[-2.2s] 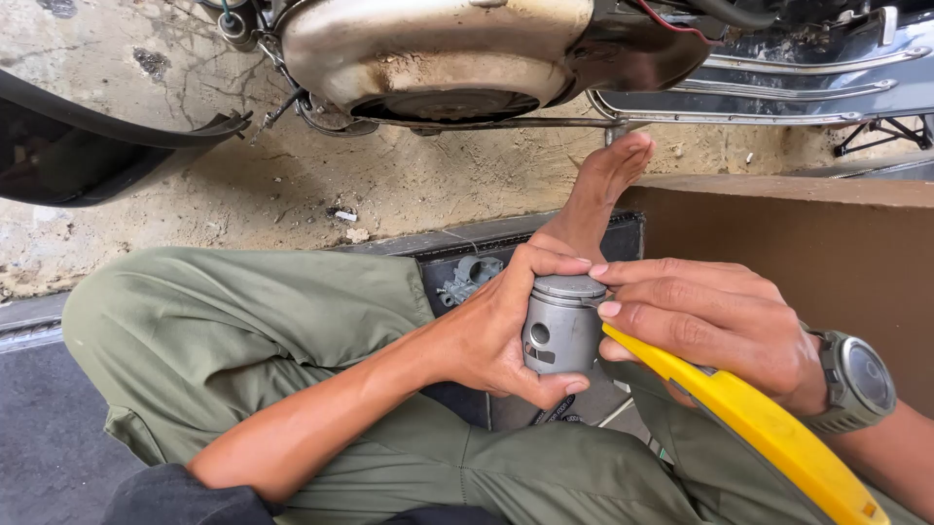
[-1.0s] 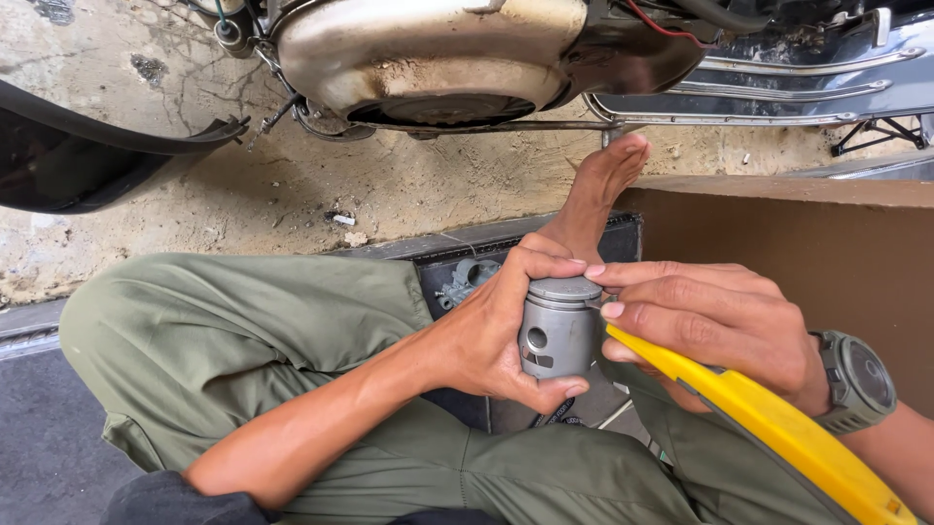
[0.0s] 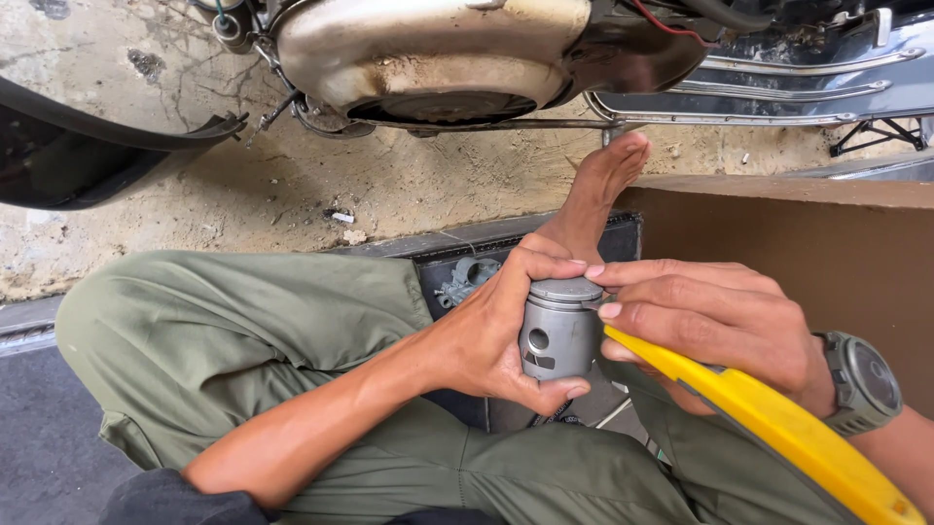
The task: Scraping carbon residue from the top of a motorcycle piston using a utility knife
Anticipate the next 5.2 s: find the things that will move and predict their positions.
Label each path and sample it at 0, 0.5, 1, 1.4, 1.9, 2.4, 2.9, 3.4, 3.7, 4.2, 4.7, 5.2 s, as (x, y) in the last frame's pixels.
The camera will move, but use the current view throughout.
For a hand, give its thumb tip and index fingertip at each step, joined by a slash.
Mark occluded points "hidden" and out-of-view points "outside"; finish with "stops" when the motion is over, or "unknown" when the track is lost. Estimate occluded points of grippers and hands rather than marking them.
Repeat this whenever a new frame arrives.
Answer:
gray metal piston: (560, 328) (557, 330) (552, 340) (551, 336) (553, 338) (553, 327) (553, 333) (552, 330) (555, 330) (546, 345) (546, 331) (546, 322)
yellow utility knife: (762, 419) (774, 419) (783, 411) (777, 414) (780, 408) (763, 417) (770, 414) (770, 410) (769, 403) (806, 349) (799, 374) (769, 386)
left hand: (570, 387)/(574, 264) (566, 391)/(569, 269) (559, 404)/(568, 276) (558, 399)/(563, 273) (557, 404)/(568, 274) (561, 390)/(568, 267) (559, 399)/(565, 271) (554, 397)/(568, 271) (562, 393)/(571, 266) (543, 416)/(568, 282) (545, 396)/(563, 269) (556, 382)/(567, 256)
right hand: (608, 342)/(611, 325) (624, 356)/(621, 333) (623, 358)/(626, 329) (617, 354)/(617, 322) (620, 352)/(622, 323) (608, 343)/(616, 319) (618, 350)/(617, 322) (620, 348)/(619, 322) (608, 352)/(616, 326) (661, 347)/(662, 317) (635, 349)/(630, 318) (617, 342)/(611, 314)

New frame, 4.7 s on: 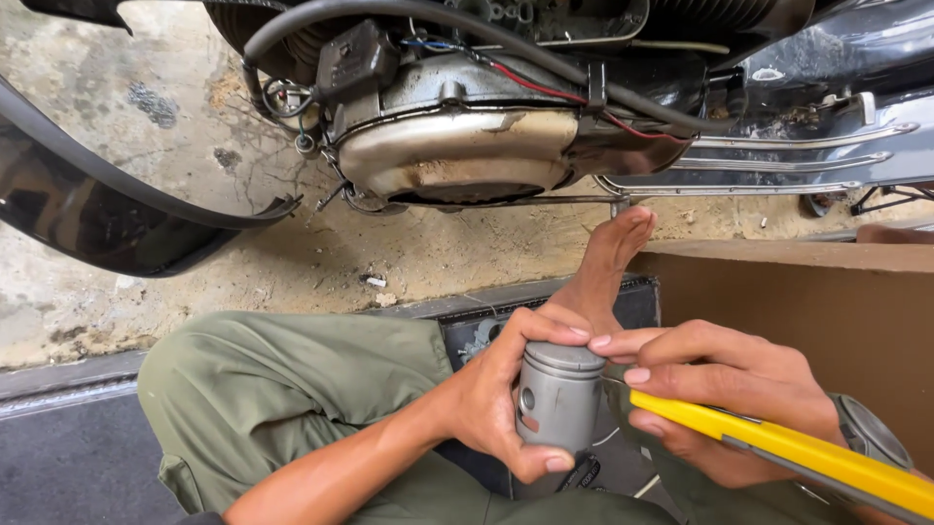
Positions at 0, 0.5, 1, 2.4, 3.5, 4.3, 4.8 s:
yellow utility knife: (788, 449) (763, 459) (738, 464) (733, 469) (732, 469) (730, 473) (744, 470)
left hand: (559, 459)/(573, 341) (570, 446)/(577, 330) stops
right hand: (641, 417)/(633, 389) (625, 410)/(617, 384) (610, 398)/(605, 377) (606, 402)/(605, 384) (605, 397)/(605, 380) (605, 398)/(607, 383) (615, 399)/(617, 385)

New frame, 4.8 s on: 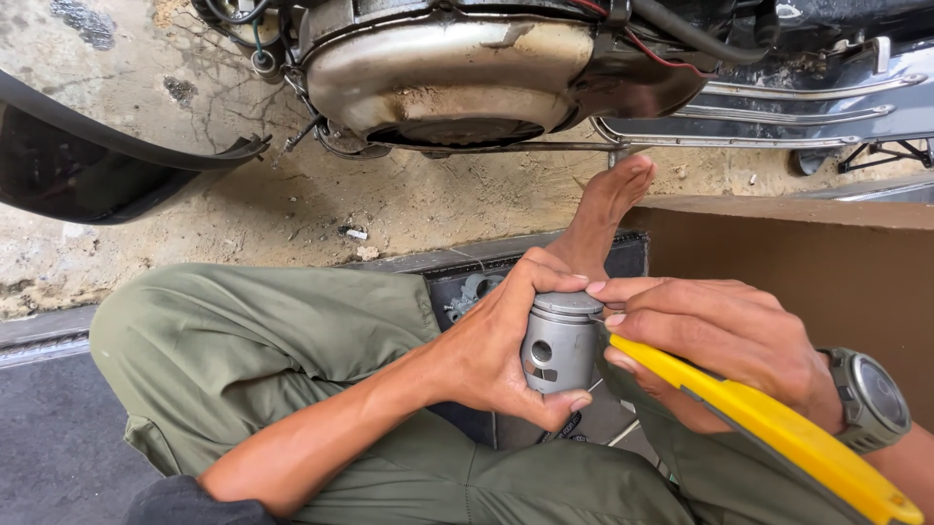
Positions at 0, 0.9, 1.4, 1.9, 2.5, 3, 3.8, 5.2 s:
gray metal piston: (562, 341) (546, 309) (550, 314) (556, 329) (542, 313) (522, 307) (526, 319) (524, 291)
yellow utility knife: (759, 421) (641, 421) (676, 421) (766, 370) (846, 256) (821, 263) (772, 276) (714, 294)
left hand: (571, 399)/(577, 280) (560, 349)/(563, 259) (556, 367)/(562, 261) (559, 383)/(571, 271) (552, 367)/(557, 255) (535, 357)/(531, 254) (534, 377)/(536, 270) (527, 282)/(527, 237)
right hand: (619, 351)/(622, 336) (598, 345)/(593, 324) (611, 352)/(597, 322) (615, 347)/(619, 326) (816, 236)/(792, 198) (650, 343)/(654, 327) (688, 262)/(655, 240) (611, 282)/(593, 259)

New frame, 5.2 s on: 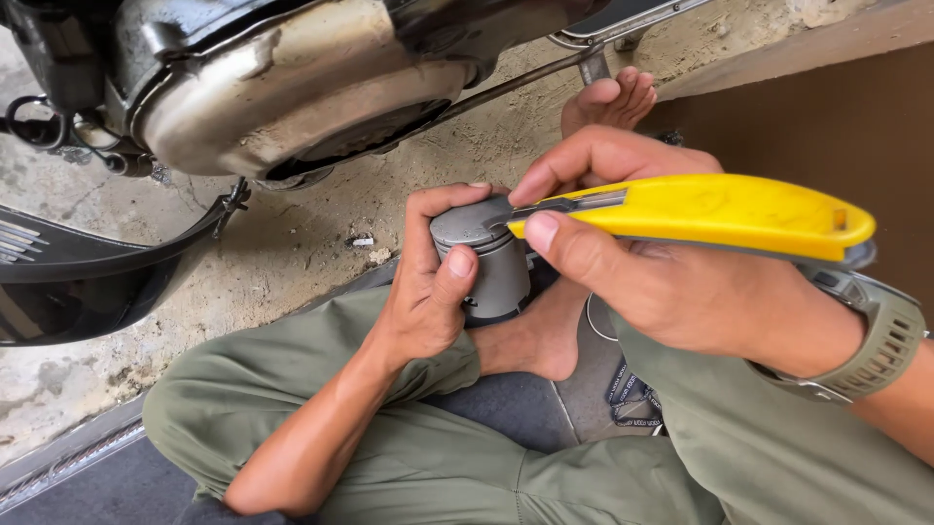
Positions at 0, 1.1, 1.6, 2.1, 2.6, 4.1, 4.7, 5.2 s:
gray metal piston: (483, 258) (492, 240) (489, 226) (484, 227) (485, 233) (475, 227) (479, 229) (483, 233)
yellow utility knife: (693, 214) (671, 257) (575, 338) (554, 352) (556, 356) (561, 358) (610, 322) (628, 320)
left hand: (473, 252)/(479, 192) (460, 230)/(482, 172) (455, 224)/(482, 170) (472, 231)/(486, 171) (470, 227)/(499, 170) (488, 241)/(482, 168) (458, 219)/(491, 162) (457, 224)/(495, 164)
right hand: (546, 236)/(528, 209) (550, 247)/(547, 204) (494, 290)/(507, 241) (489, 291)/(501, 252) (496, 295)/(501, 259) (503, 298)/(504, 260) (532, 280)/(526, 226) (539, 270)/(532, 223)

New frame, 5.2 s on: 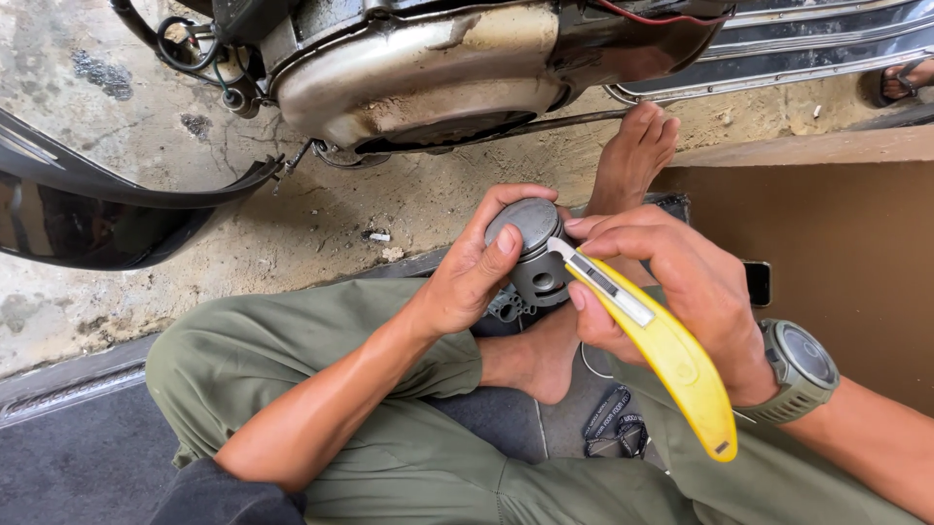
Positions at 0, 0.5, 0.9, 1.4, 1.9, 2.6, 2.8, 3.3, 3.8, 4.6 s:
gray metal piston: (531, 248) (530, 248) (528, 247) (523, 240) (515, 238) (517, 240) (517, 240) (515, 245) (519, 236) (513, 246)
yellow utility knife: (660, 338) (650, 344) (641, 352) (594, 365) stops
left hand: (517, 234)/(549, 193) (523, 236)/(544, 190) (526, 238)/(544, 193) (525, 244)/(537, 188) (544, 265)/(530, 183) (529, 250)/(530, 188) (529, 252)/(528, 189) (528, 260)/(533, 199) (520, 247)/(531, 185) (533, 266)/(522, 196)
right hand: (580, 288)/(593, 244) (576, 295)/(590, 247) (569, 304)/(580, 263) (542, 293)/(565, 265) (542, 289)/(559, 259) (544, 295)/(563, 261) (544, 293)/(563, 261) (545, 293)/(565, 257) stops

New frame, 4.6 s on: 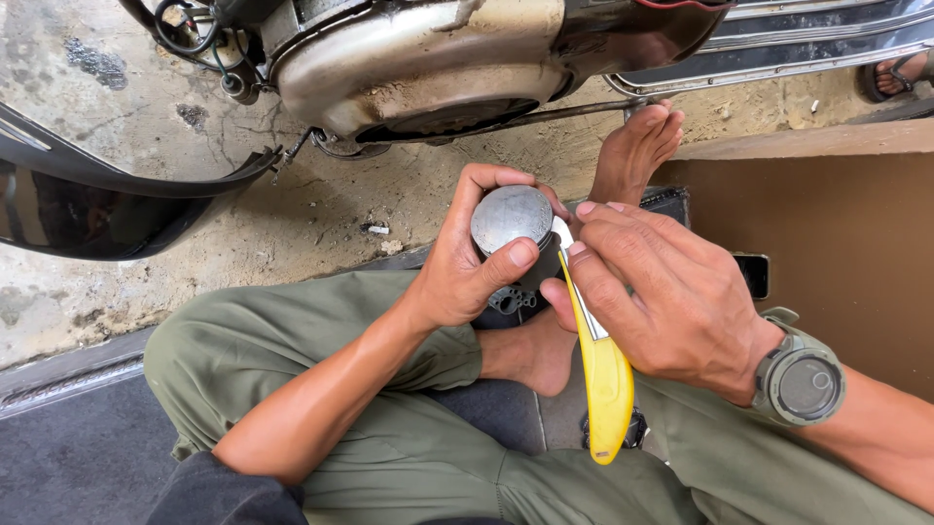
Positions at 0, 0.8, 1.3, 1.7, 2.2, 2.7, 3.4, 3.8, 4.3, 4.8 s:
yellow utility knife: (600, 350) (597, 353) (587, 359) (588, 360) (586, 366) (587, 362) (587, 367) (593, 362) (617, 348) (647, 326)
left hand: (535, 253)/(524, 182) (524, 231)/(533, 163) (529, 244)/(533, 178) (529, 242)/(526, 173) (531, 247)/(533, 180) (529, 241)/(537, 171) (524, 238)/(538, 177) (523, 240)/(537, 178) (514, 231)/(533, 176) (515, 229)/(538, 180)
right hand: (548, 273)/(571, 242) (544, 279)/(569, 246) (534, 292)/(554, 256) (533, 293)/(551, 261) (536, 296)/(552, 267) (538, 288)/(555, 266) (533, 297)/(548, 271) (537, 290)/(552, 264) (546, 291)/(567, 261) (566, 283)/(591, 232)

